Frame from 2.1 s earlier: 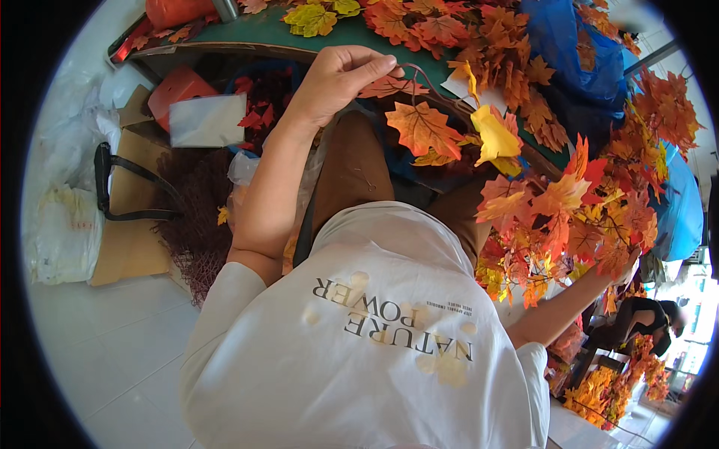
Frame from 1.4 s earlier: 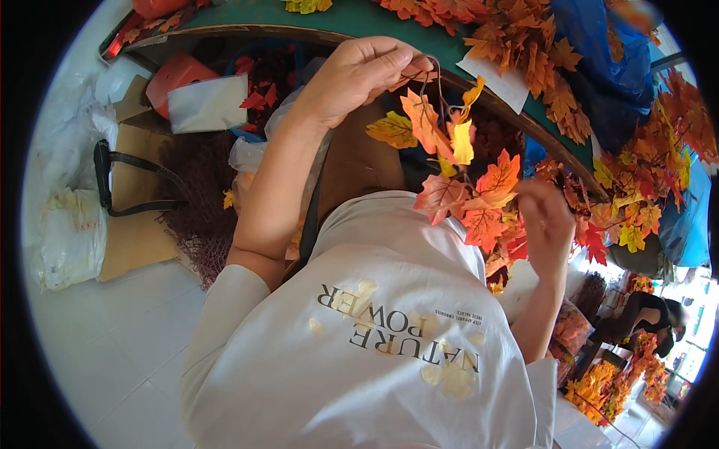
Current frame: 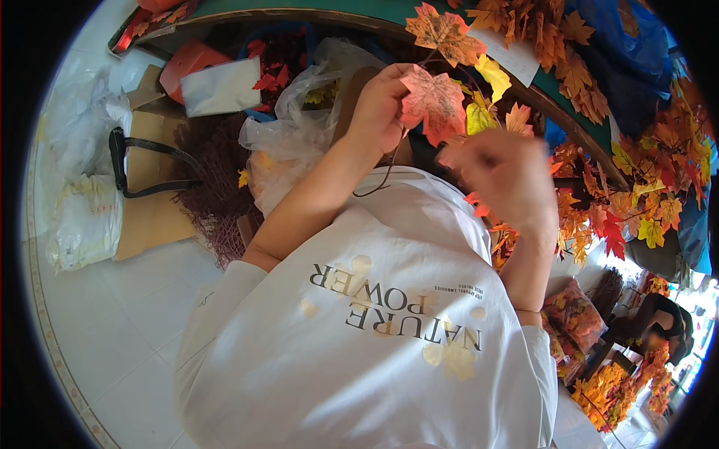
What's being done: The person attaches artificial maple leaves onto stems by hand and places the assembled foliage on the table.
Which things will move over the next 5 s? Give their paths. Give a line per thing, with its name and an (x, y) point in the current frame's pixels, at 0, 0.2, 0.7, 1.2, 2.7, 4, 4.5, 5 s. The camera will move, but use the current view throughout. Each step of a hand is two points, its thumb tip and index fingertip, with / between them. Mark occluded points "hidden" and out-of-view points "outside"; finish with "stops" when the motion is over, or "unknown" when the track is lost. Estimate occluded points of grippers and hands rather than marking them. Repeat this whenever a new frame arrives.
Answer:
artificial maple leaf garland: (511, 126) (525, 156) (542, 182) (548, 178) (540, 180) (450, 144) (455, 147) (504, 158)
left hand: (408, 66)/(416, 68) (423, 70)/(427, 76) (445, 101)/(451, 114) (420, 115)/(420, 141) (441, 83)/(448, 102) (344, 41)/(350, 52) (344, 44)/(352, 44) (351, 41)/(368, 39)
right hand: (468, 134)/(476, 130) (420, 134)/(427, 102) (459, 110)/(456, 104) (508, 75)/(501, 70) (461, 83)/(459, 83) (514, 205)/(518, 185) (523, 203)/(523, 197) (580, 206)/(578, 199)

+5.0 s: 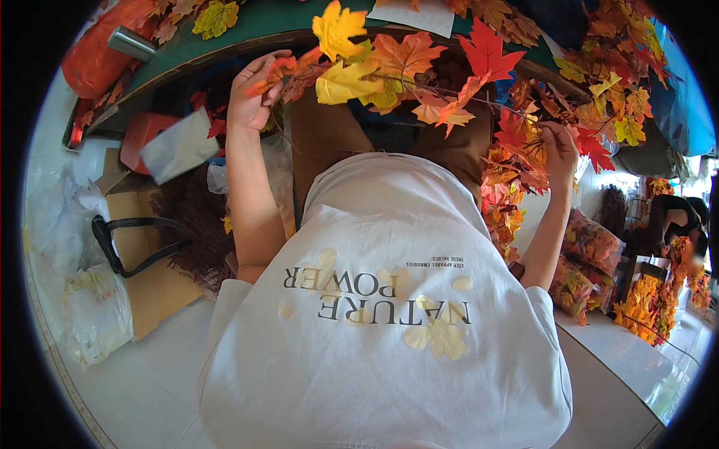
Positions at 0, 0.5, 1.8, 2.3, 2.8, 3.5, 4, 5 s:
artificial maple leaf garland: (449, 110) (449, 99) (449, 105) (461, 109) (460, 112) (434, 129) (435, 137) (422, 138)
left hand: (269, 60)/(284, 52) (268, 59)/(284, 54) (263, 54)/(279, 50) (273, 53)/(288, 50) (297, 58)/(301, 57) (239, 58)/(237, 59) (221, 55)/(219, 55) (209, 97)/(210, 103)
right hand: (547, 129)/(542, 123) (556, 130)/(556, 125) (554, 132)/(554, 126) (558, 135)/(557, 129) (561, 136)/(561, 131) (545, 107)/(546, 98) (495, 167)/(511, 140) (493, 170)/(494, 159)

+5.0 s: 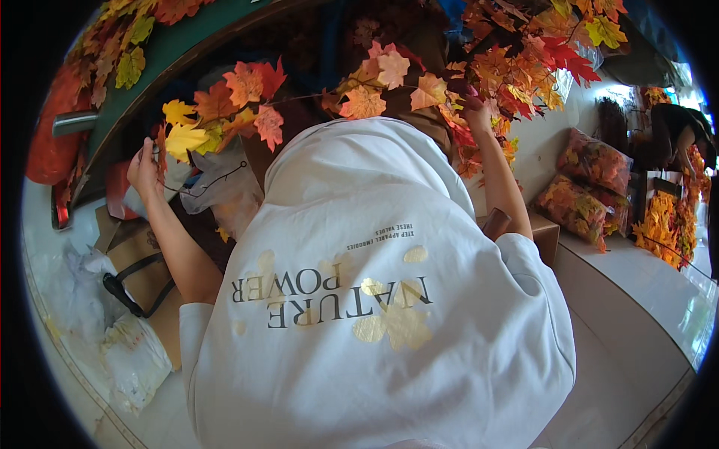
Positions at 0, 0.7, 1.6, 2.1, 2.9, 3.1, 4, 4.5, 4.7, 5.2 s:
artificial maple leaf garland: (365, 95) (365, 102) (287, 93) (301, 87) (287, 92) (305, 78) (311, 78) (313, 74) (309, 80) (278, 93)
left hand: (149, 139)/(153, 142) (131, 151)/(137, 152) (118, 178)/(123, 180) (121, 174)/(125, 178) (117, 175)/(121, 174) (118, 173)/(122, 173) stops
right hand: (462, 106)/(461, 94) (518, 108)/(517, 98) (431, 56)/(420, 43) (390, 69)/(365, 53) (341, 79)/(340, 71) (345, 61)/(344, 63) (355, 55)/(347, 52) (361, 48)/(354, 45) (359, 57)/(352, 53) (340, 68)/(340, 61)

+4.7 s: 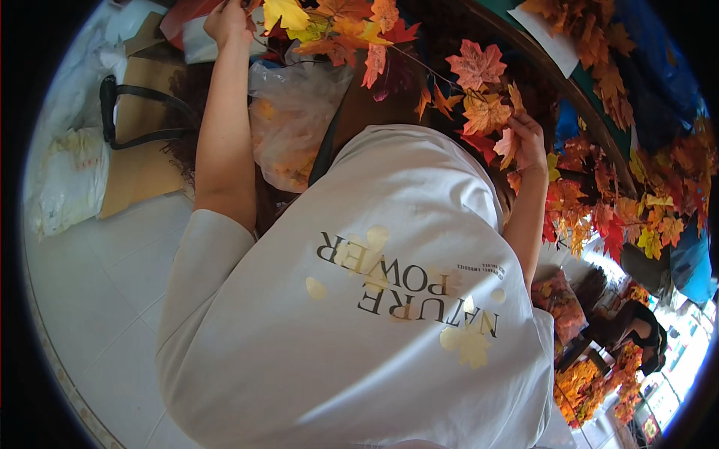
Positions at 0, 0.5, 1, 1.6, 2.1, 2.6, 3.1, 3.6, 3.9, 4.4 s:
artificial maple leaf garland: (477, 101) (446, 82) (367, 37) (393, 41) (413, 38) (397, 43) (396, 51) (385, 50) (374, 42) (370, 50)
right hand: (511, 118)/(508, 110) (489, 108)/(491, 103) (384, 56)/(386, 47) (411, 55)/(406, 45) (423, 53)/(418, 37) (403, 56)/(427, 10) (405, 61)/(420, 32) (398, 67)/(402, 37) (405, 22)/outside (378, 36)/(384, 12)

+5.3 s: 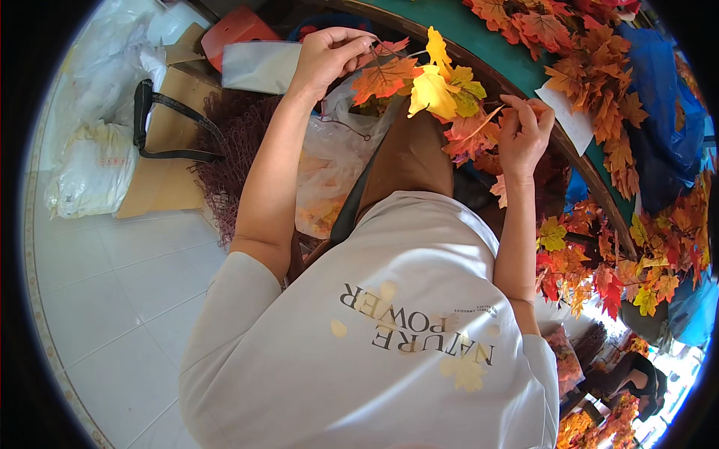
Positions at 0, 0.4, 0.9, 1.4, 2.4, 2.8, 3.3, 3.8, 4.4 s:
artificial maple leaf garland: (470, 126) (474, 130) (470, 134) (487, 130) (463, 113) (450, 110) (451, 126) (451, 126) (484, 145)
left hand: (369, 40)/(373, 38) (368, 57)/(371, 63) (389, 46)/(399, 51) (407, 53)/(421, 57) (417, 61)/(425, 64) (386, 43)/(389, 45) (362, 30)/(365, 33) (357, 31)/(360, 33) (350, 27)/(357, 29)
right hand: (516, 109)/(508, 97) (529, 119)/(525, 104) (537, 117)/(548, 104) (429, 134)/(420, 122) (460, 117)/(449, 106) (442, 135)/(426, 123) (403, 171)/(398, 149) (411, 195)/(406, 187) (577, 155)/(582, 136)

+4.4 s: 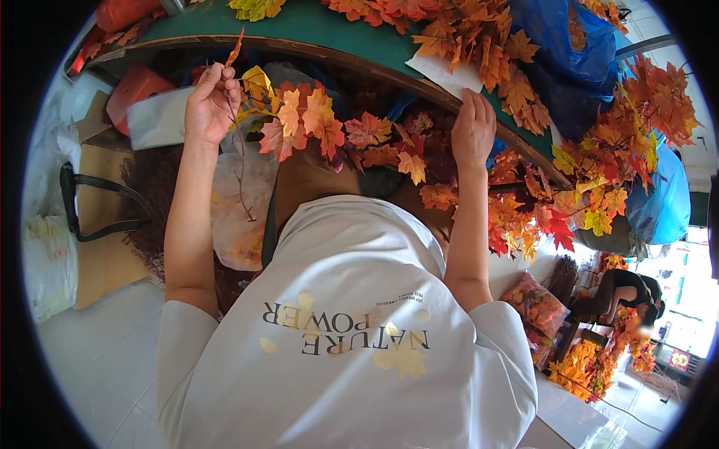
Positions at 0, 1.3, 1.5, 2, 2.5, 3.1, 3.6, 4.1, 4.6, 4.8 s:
artificial maple leaf garland: (365, 135) (357, 136) (360, 136) (365, 127) (370, 134) (364, 136) (363, 135) (366, 143) (402, 137) (409, 136)
white paper sheet: (447, 74) (407, 64) stops
left hand: (213, 68)/(219, 68) (202, 77)/(213, 76) (202, 76)/(213, 76) (207, 71)/(215, 71) (203, 75)/(214, 78) (194, 72)/(206, 77) (179, 75)/(191, 79) (152, 97)/(161, 102) (156, 95)/(161, 102) (157, 97)/(162, 96)
right hand: (469, 111)/(468, 91) (440, 126)/(436, 114) (531, 146)/(592, 79) unknown

